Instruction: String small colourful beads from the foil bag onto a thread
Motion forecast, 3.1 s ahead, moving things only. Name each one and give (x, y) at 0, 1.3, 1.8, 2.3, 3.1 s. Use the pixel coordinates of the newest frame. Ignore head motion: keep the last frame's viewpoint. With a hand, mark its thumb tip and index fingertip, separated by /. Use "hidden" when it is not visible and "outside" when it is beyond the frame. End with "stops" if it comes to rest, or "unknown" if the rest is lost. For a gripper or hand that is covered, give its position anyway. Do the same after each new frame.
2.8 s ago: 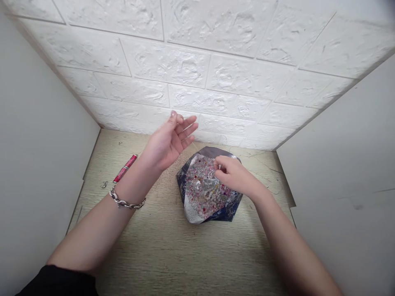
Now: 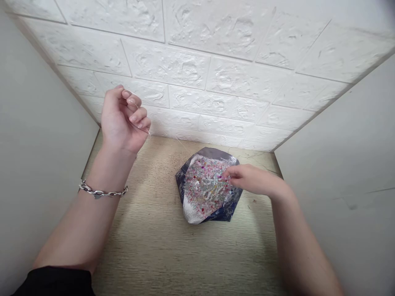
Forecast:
thread strung with small colourful beads: (221, 176) (236, 166) (244, 154) (239, 154) (240, 155)
left hand: (130, 86)/(130, 99) (158, 97)/(159, 113) (164, 100)/(164, 115) (166, 101)/(165, 118) (166, 102)/(166, 117)
right hand: (233, 182)/(227, 185) (236, 155)/(235, 163) (263, 134)/(252, 136) (261, 136)/(250, 136) (274, 136)/(256, 133)

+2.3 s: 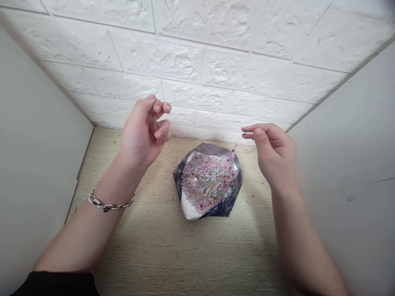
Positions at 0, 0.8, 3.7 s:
right hand: (257, 130)/(246, 131) (270, 130)/(253, 128) (238, 133)/(229, 142)

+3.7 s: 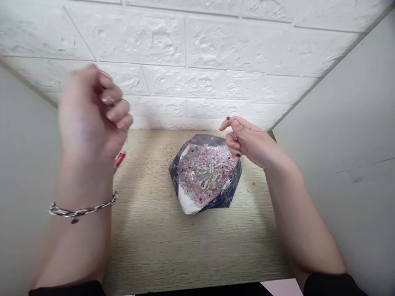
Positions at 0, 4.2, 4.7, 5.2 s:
thread strung with small colourful beads: (233, 136) (166, 181) (182, 135) (199, 133)
right hand: (231, 120)/(222, 130) (172, 202)/(186, 197) (215, 142)/(211, 147) (285, 109)/(262, 97)

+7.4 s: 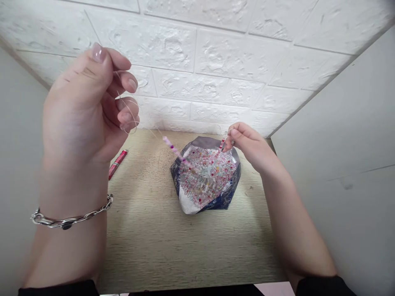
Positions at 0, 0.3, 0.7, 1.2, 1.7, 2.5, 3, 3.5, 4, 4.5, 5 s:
thread strung with small colourful beads: (176, 152) (172, 148) (174, 155) (180, 165) (184, 160) (184, 165) (180, 172) (181, 169) (182, 168) (185, 159) (186, 162)
left hand: (106, 50)/(125, 68) (110, 53)/(128, 69) (130, 70)/(152, 85) (186, 111)/(196, 127) (168, 96)/(183, 116) (174, 106)/(188, 113) (182, 112)/(194, 128) (184, 115)/(189, 133) (185, 114)/(190, 133) (164, 100)/(177, 115) (154, 87)/(166, 103)
right hand: (231, 131)/(229, 139) (229, 136)/(227, 141) (238, 132)/(234, 130) (203, 157)/(193, 143) (218, 142)/(208, 148) (229, 130)/(222, 136) (230, 208)/(217, 216) (195, 171)/(194, 172) (194, 172)/(193, 172) (212, 160)/(212, 163) (215, 161)/(212, 161)

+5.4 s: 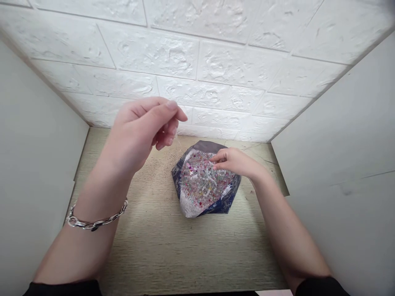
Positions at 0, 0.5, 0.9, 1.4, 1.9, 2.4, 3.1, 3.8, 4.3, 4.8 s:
thread strung with small colourful beads: (189, 164) (204, 150) (208, 157) (210, 163) (247, 148) (243, 150) (246, 149) (200, 162) (187, 158) (187, 151)
left hand: (176, 110)/(185, 122) (204, 145)/(203, 156) (207, 134)/(212, 147) (214, 147)/(224, 146) (182, 113)/(199, 115) (113, 69)/(148, 85) (96, 62)/(131, 80) unknown
right hand: (213, 167)/(209, 165) (211, 157)/(203, 151) (215, 173)/(213, 163) (221, 191)/(226, 187) (359, 200)/(377, 193) (303, 180)/(313, 173) (314, 152)/(326, 144) (224, 171)/(216, 169) (192, 168)/(185, 153) (217, 178)/(201, 177)

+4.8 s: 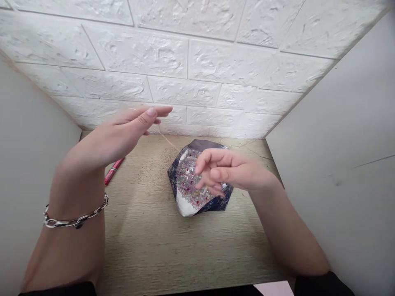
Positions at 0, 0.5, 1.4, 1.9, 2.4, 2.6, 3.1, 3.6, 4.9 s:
thread strung with small colourful beads: (179, 151) (207, 154) (207, 147) (204, 142) (204, 154) (209, 150) (202, 151) (212, 149) (211, 163)
left hand: (154, 114)/(163, 117) (160, 146)/(151, 157) (194, 147)/(189, 157) unknown
right hand: (208, 176)/(194, 176) (231, 158)/(233, 168) (227, 151)/(221, 155) (235, 144)/(227, 146) (200, 158)/(198, 161) (213, 152)/(210, 157) (209, 155)/(203, 156) (220, 153)/(212, 155) (234, 171)/(228, 172)

